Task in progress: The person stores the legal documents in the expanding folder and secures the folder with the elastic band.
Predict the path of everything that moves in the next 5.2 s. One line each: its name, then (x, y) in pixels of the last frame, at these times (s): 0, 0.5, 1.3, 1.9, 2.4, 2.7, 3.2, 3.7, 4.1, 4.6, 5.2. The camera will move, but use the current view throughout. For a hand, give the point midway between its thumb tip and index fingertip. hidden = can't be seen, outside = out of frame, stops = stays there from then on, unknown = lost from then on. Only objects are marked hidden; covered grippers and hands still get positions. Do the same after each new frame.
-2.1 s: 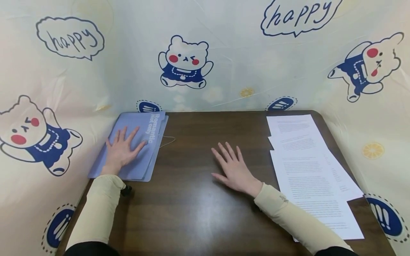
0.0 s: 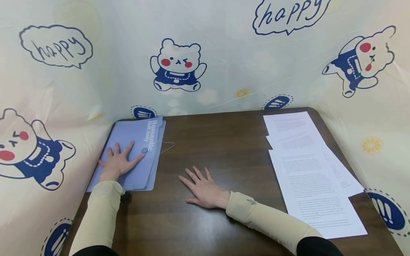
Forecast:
lavender expanding folder: (129, 154) (132, 155) (135, 157) (138, 158) (142, 158) (146, 159) (148, 159) (150, 160) (152, 161) (154, 161) (158, 163)
left hand: (131, 148) (134, 149) (138, 150) (140, 152) (145, 152) (148, 153) (151, 153) (152, 154) (155, 155) (157, 156) (160, 157)

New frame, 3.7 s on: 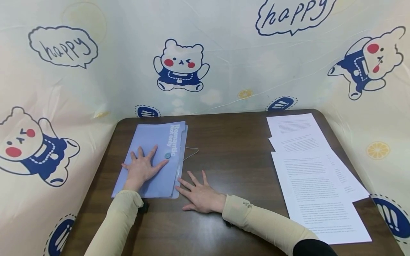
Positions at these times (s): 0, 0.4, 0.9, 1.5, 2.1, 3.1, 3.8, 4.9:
lavender expanding folder: (152, 159) (154, 160) (156, 161) (159, 162) (162, 164) (166, 167) (168, 167) (169, 167)
left hand: (155, 153) (157, 154) (159, 155) (163, 157) (165, 158) (169, 160) unknown

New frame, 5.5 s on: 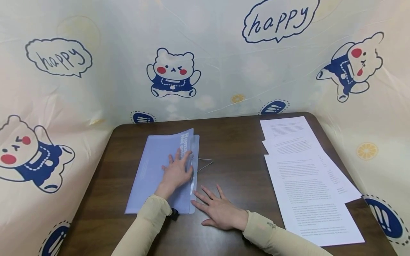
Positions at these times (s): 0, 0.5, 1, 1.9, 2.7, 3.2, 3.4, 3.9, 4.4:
left hand: (185, 159) (178, 152) (169, 147) (148, 143) (136, 142) stops

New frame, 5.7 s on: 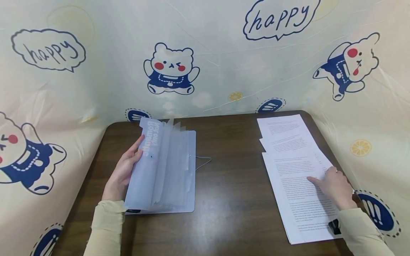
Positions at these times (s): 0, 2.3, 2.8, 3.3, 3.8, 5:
white printed document: (306, 191) (274, 175) (235, 169) (213, 167) (203, 161) (192, 158)
right hand: (316, 178) (295, 161) (253, 151) (231, 147) (220, 142) (209, 142)

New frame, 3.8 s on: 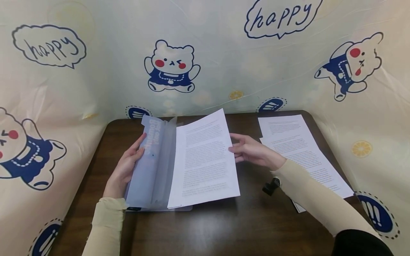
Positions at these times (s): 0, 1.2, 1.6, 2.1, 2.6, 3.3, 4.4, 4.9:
lavender expanding folder: (161, 167) (156, 167) (153, 167) (152, 167) (154, 166) (155, 167) (159, 168) (159, 169)
white printed document: (202, 160) (192, 157) (185, 159) (179, 161) (181, 158) (173, 163) (171, 166) (170, 167)
right hand: (220, 141) (208, 141) (199, 144) (191, 147) (194, 144) (183, 148) (176, 154) (172, 157)

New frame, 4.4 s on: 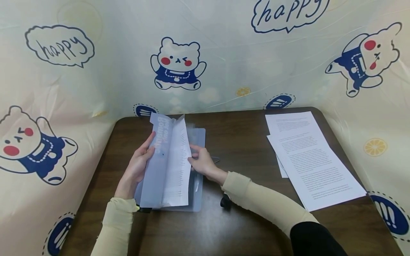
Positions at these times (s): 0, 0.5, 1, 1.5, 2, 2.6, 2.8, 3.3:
right hand: (182, 152) (178, 155) (180, 154) (207, 137) (248, 123) (282, 129) (297, 133) (316, 141)

